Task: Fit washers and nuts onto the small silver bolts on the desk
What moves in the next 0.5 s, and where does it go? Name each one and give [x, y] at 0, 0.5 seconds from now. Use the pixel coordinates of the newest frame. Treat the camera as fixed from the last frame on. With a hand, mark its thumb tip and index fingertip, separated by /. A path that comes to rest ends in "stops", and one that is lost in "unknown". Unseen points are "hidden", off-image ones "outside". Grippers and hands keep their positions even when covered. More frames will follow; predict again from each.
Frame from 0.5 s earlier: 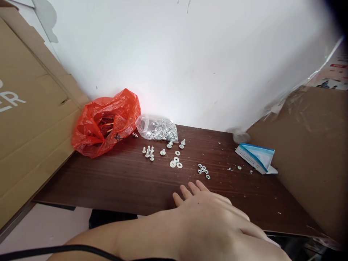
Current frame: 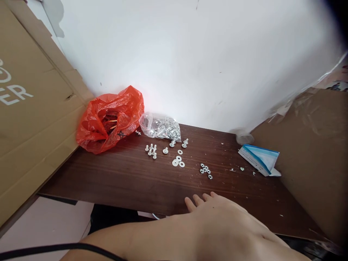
left hand: outside [215, 177]/[214, 166]

